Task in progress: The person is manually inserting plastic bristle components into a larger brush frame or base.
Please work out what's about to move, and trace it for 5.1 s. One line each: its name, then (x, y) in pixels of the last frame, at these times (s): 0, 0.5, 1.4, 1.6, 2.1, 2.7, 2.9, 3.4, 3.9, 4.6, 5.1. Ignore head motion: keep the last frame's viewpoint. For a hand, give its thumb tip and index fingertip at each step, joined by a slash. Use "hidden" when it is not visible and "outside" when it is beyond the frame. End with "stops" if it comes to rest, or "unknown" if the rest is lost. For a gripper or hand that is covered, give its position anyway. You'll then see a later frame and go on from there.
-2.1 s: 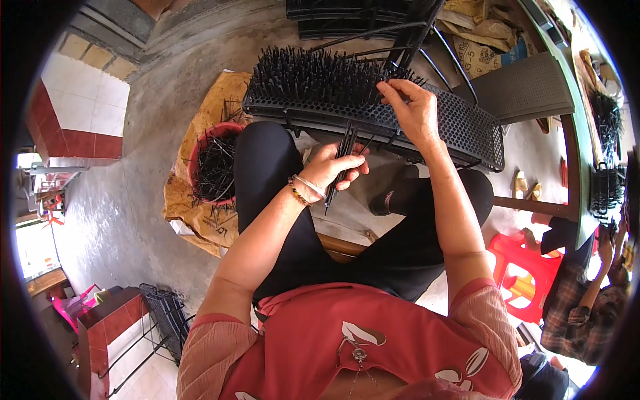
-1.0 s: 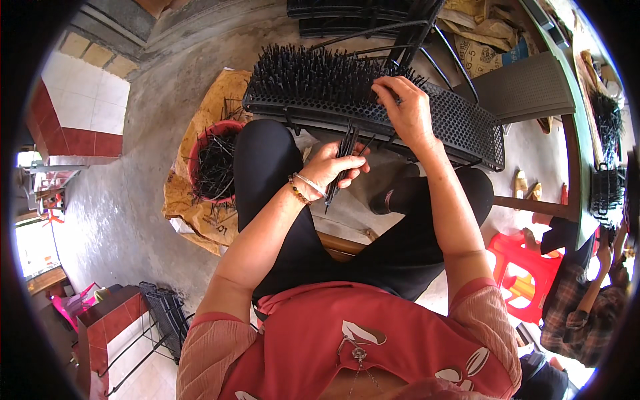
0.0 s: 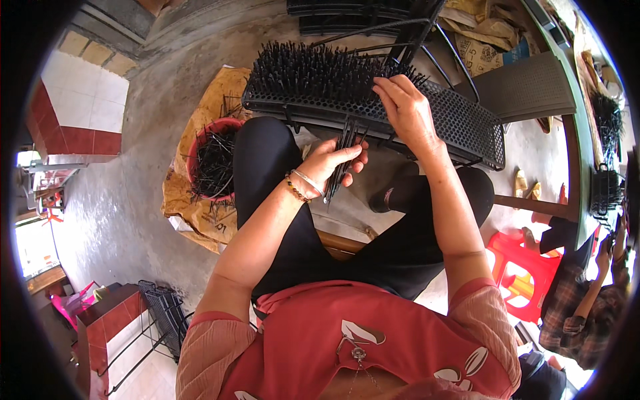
single black plastic bristle: hidden hidden hidden hidden hidden hidden hidden hidden (353, 123) (380, 85) (385, 85)
right hand: (382, 89)/(381, 80) (378, 93)/(379, 85) (373, 71)/(373, 67) (366, 73)/(367, 65) (350, 87)/(351, 77) (386, 77)/(384, 77) (383, 72)/(382, 68) (360, 93)/(359, 81) (359, 115)/(361, 118) (400, 69)/(396, 70) (399, 73)/(395, 75)

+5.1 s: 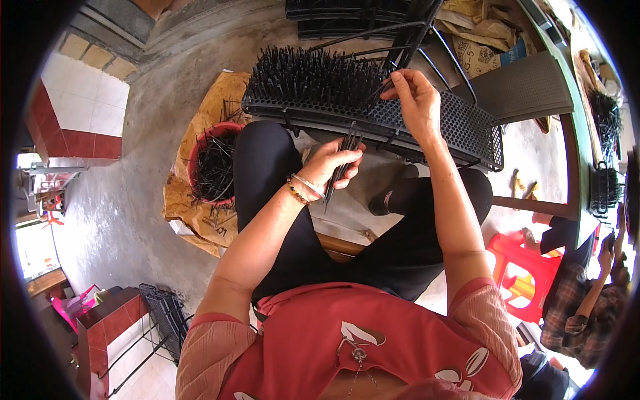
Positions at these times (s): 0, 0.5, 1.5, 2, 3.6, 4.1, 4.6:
single black plastic bristle: hidden hidden hidden (371, 135) (414, 85) stops
left hand: (358, 152)/(362, 150) (359, 153)/(363, 151) (357, 153)/(366, 153) (361, 156)/(373, 154) (363, 155)/(375, 155) unknown
right hand: (395, 76)/(392, 78) (387, 84)/(385, 82) (381, 88)/(382, 84) (382, 113)/(380, 117) (423, 79)/(423, 77) stops

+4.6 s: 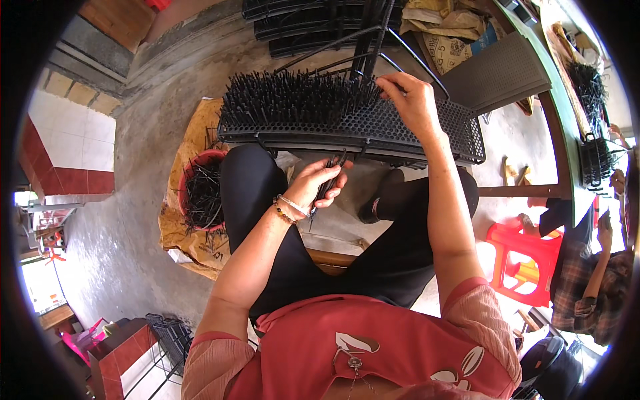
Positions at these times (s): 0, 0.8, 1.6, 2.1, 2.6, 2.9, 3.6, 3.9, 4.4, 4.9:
right hand: (383, 83)/(383, 79) (373, 88)/(375, 80) (374, 88)/(375, 84) (373, 86)/(378, 90) (371, 91)/(376, 87) (375, 88)/(379, 85) (377, 90)/(382, 89) (374, 89)/(378, 87) (379, 88)/(379, 84) (379, 89)/(377, 80)

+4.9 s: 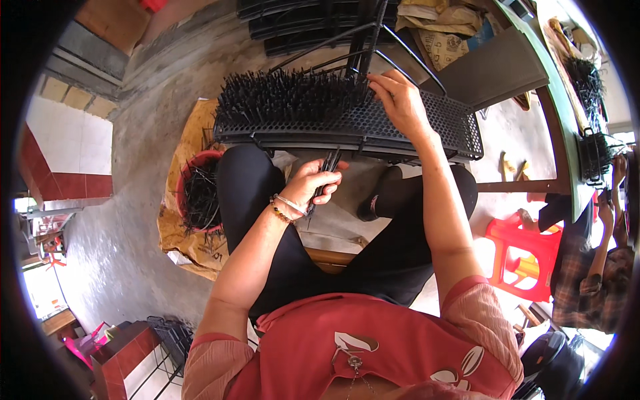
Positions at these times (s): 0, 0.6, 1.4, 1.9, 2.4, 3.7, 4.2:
single black plastic bristle: hidden hidden hidden (335, 142) (386, 86) (370, 94) (367, 92)
left hand: (337, 175)/(346, 169) (334, 173)/(346, 170) (334, 170)/(347, 168) (328, 160)/(344, 156) (336, 174)/(347, 169) stops
right hand: (375, 86)/(372, 77) (371, 90)/(369, 79) (368, 89)/(368, 81) (340, 125)/(339, 129) (395, 75)/(398, 73) (376, 89)/(379, 84) (372, 89)/(373, 85)

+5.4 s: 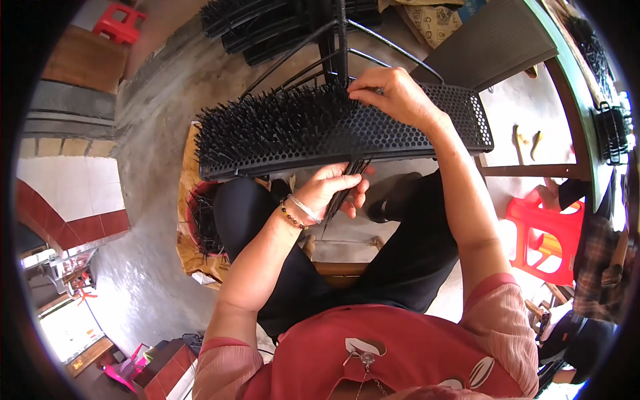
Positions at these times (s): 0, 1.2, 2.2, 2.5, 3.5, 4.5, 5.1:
left hand: (359, 174)/(372, 172) (359, 172)/(376, 166) (364, 177)/(376, 172) (361, 171)/(375, 167) (351, 162)/(367, 156) (353, 182)/(372, 167) (355, 181)/(374, 169)
right hand: (357, 98)/(353, 91) (351, 141)/(347, 140) (356, 96)/(356, 88) (346, 109)/(343, 98) (359, 129)/(365, 123) (368, 87)/(365, 81) (359, 91)/(358, 86)

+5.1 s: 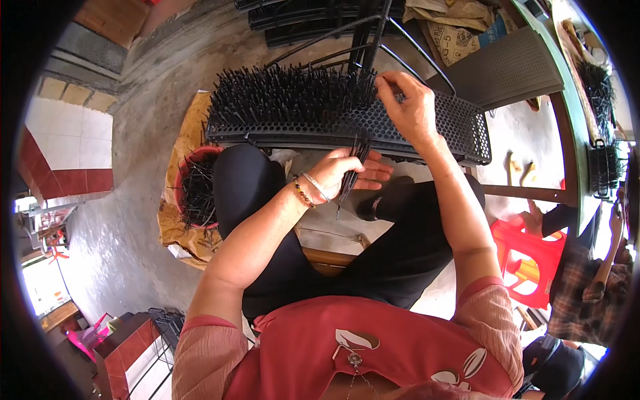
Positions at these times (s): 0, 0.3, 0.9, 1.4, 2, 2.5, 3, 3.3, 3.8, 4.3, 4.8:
single black plastic bristle: hidden hidden hidden hidden hidden hidden hidden hidden (360, 136) (388, 88) (369, 91)
right hand: (382, 83)/(382, 77) (375, 88)/(375, 79) (372, 106)/(376, 102) (385, 88)/(380, 89) (380, 83)/(385, 80) (373, 95)/(376, 90) (371, 96)/(376, 95) (371, 97)/(378, 98) (368, 124)/(373, 122) (398, 74)/(396, 76) (375, 87)/(377, 82)

